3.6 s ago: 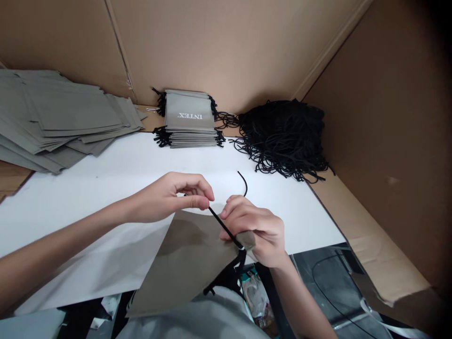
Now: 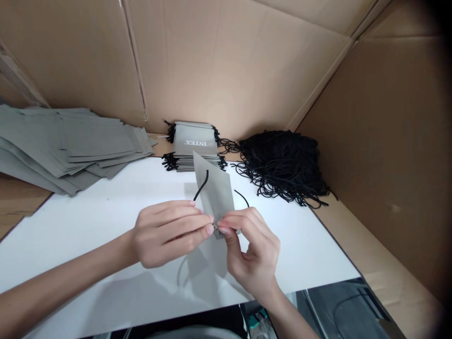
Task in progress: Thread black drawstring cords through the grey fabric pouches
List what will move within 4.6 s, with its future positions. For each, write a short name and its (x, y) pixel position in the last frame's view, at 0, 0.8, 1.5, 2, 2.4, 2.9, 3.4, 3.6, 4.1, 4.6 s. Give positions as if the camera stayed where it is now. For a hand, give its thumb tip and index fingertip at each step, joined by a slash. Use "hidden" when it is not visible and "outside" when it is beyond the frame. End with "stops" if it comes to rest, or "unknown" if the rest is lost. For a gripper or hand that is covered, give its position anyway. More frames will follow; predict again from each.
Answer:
grey fabric pouch: (215, 193) (214, 191) (224, 216) (224, 222) (223, 220) (218, 205) (226, 195) (228, 195) (229, 213) (235, 219)
black drawstring cord: (201, 188) (205, 226) (205, 235) (196, 236) (194, 260) (192, 259) (198, 266) (197, 269) (187, 250) (186, 251)
left hand: (200, 231)/(213, 237) (208, 230)/(212, 236) (209, 233)/(216, 237) (210, 238)/(216, 243) (217, 243)/(218, 247) (220, 244)/(220, 239) (221, 242)/(212, 211) (219, 242)/(212, 220) (202, 218)/(204, 218) (201, 231)/(207, 229)
right hand: (228, 226)/(218, 233) (226, 223)/(220, 229) (223, 232)/(220, 240) (223, 239)/(219, 246) (224, 246)/(219, 250) (237, 238)/(222, 244) (233, 237)/(220, 249) (230, 238)/(216, 250) (227, 226)/(223, 220) (270, 263)/(263, 261)

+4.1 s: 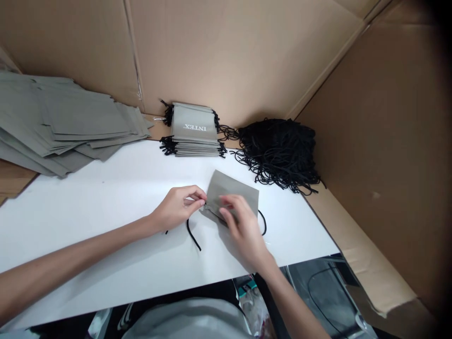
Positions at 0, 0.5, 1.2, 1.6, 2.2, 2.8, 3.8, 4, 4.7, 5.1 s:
grey fabric pouch: (232, 196) (236, 203) (234, 206) (245, 213) (249, 219) (253, 223) (247, 242) (248, 249) (250, 246) (248, 233)
black drawstring cord: (191, 231) (188, 233) (192, 236) (204, 214) (226, 222) (214, 240) (204, 230) (196, 242) (208, 212) (215, 210)
left hand: (205, 201)/(207, 201) (203, 213)/(208, 212) (195, 214)/(210, 219) (218, 218)/(226, 209) (233, 214)/(234, 220) (218, 226)/(242, 229) (220, 263)/(235, 266) (211, 277)/(222, 285) (209, 228)/(213, 226) (233, 231)/(230, 236)
right hand: (229, 208)/(225, 203) (267, 242)/(260, 240) (276, 240)/(282, 260) (288, 243)/(283, 254) (292, 253)/(290, 263) (304, 260)/(301, 270) (299, 270)/(299, 283) (308, 278)/(300, 282) unknown

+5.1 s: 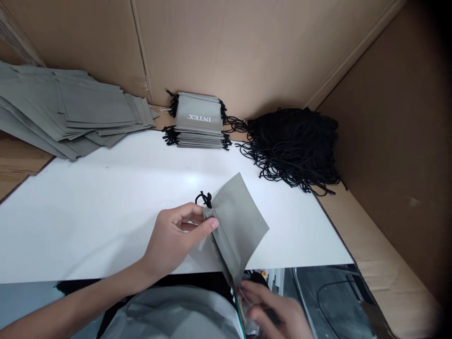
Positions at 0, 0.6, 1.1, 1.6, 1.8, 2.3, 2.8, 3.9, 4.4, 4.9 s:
grey fabric pouch: (237, 226) (278, 168) (285, 169) (277, 164) (277, 168) (246, 160) (241, 167) (255, 159) (256, 158) (206, 183)
black drawstring cord: (205, 200) (237, 197) (223, 190) (201, 186) (191, 188) (191, 189) (181, 195) (169, 206) (171, 202) (140, 182)
left hand: (216, 222)/(213, 227) (246, 219)/(252, 229) (228, 212)/(239, 201) (224, 199)/(220, 197) (217, 197)/(218, 195) (215, 203)/(221, 199) (207, 197)/(208, 196) (202, 208)/(206, 209) (206, 201)/(198, 203) (165, 179)/(164, 178)
right hand: (255, 300)/(246, 278) (265, 222)/(262, 224) (249, 212)/(238, 224) (245, 214)/(235, 222) (242, 215)/(233, 223) (242, 210)/(230, 212) (229, 213)/(223, 212) (222, 212)/(221, 233) (217, 204)/(219, 223) (233, 210)/(232, 211)

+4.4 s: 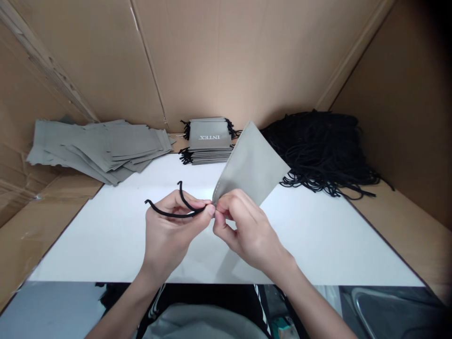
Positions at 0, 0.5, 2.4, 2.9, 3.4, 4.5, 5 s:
grey fabric pouch: (249, 168) (217, 194) (226, 261) (222, 228) (217, 246) (201, 216) (229, 204)
black drawstring cord: (184, 209) (163, 196) (168, 247) (174, 224) (166, 243) (168, 226) (165, 200)
thin metal threading needle: hidden hidden hidden hidden (274, 260) (259, 215) (262, 211)
left hand: (211, 207)/(204, 209) (182, 193)/(181, 192) (184, 219)/(178, 227) (179, 206)/(180, 209) (173, 213)/(171, 214) (165, 198)/(162, 198) (228, 215)/(230, 196)
right hand: (221, 209)/(222, 225) (244, 217)/(244, 219) unknown

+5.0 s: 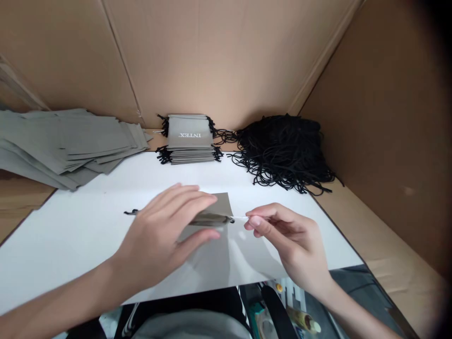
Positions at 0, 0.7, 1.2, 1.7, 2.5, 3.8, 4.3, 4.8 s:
grey fabric pouch: (208, 212) (203, 236) (198, 235) (194, 236) (196, 223) (200, 238) (162, 226) (187, 241)
black drawstring cord: (133, 213) (142, 238) (234, 251) (234, 252) (237, 265) (229, 255) (235, 254) (235, 254)
thin metal threading needle: (242, 218) (248, 239) (255, 237) (248, 238) (242, 244) (239, 239) (254, 241) (248, 236)
left hand: (207, 226)/(209, 205) (222, 234)/(222, 243) (216, 228)/(217, 238) (214, 234)/(214, 244) (213, 239)/(218, 253) (210, 232)/(205, 233) (207, 235)/(248, 237) (209, 234)/(232, 234)
right hand: (251, 218)/(248, 223) (255, 244)/(253, 247) (271, 244)/(266, 237) (257, 246)/(256, 245) (251, 251)/(242, 253) (264, 249)/(246, 246) (260, 245)/(255, 237) (268, 243)/(256, 242)

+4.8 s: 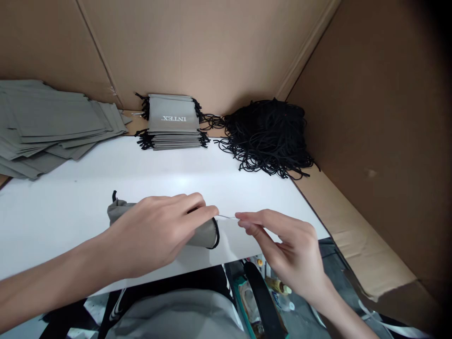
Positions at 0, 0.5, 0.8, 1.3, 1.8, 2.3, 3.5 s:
grey fabric pouch: (166, 226) (161, 234) (163, 235) (162, 239) (162, 238) (154, 236) (148, 232)
black drawstring cord: (216, 235) (215, 240) (216, 236) (109, 218) (108, 223) (101, 207) (107, 200)
thin metal threading needle: (230, 218) (230, 219) (233, 221) (230, 232) (226, 237) (226, 233) (225, 233)
left hand: (190, 218)/(214, 216) (216, 219)/(209, 229) (210, 220)/(206, 231) (205, 236)/(202, 248) (204, 241)/(205, 250) (200, 237)/(198, 249) (205, 235)/(203, 238)
right hand: (249, 223)/(237, 223) (246, 224)/(238, 221) (243, 230)/(241, 224) (242, 230)/(238, 239) (233, 237)/(228, 242) (236, 239)/(234, 239) (234, 237)/(231, 245)

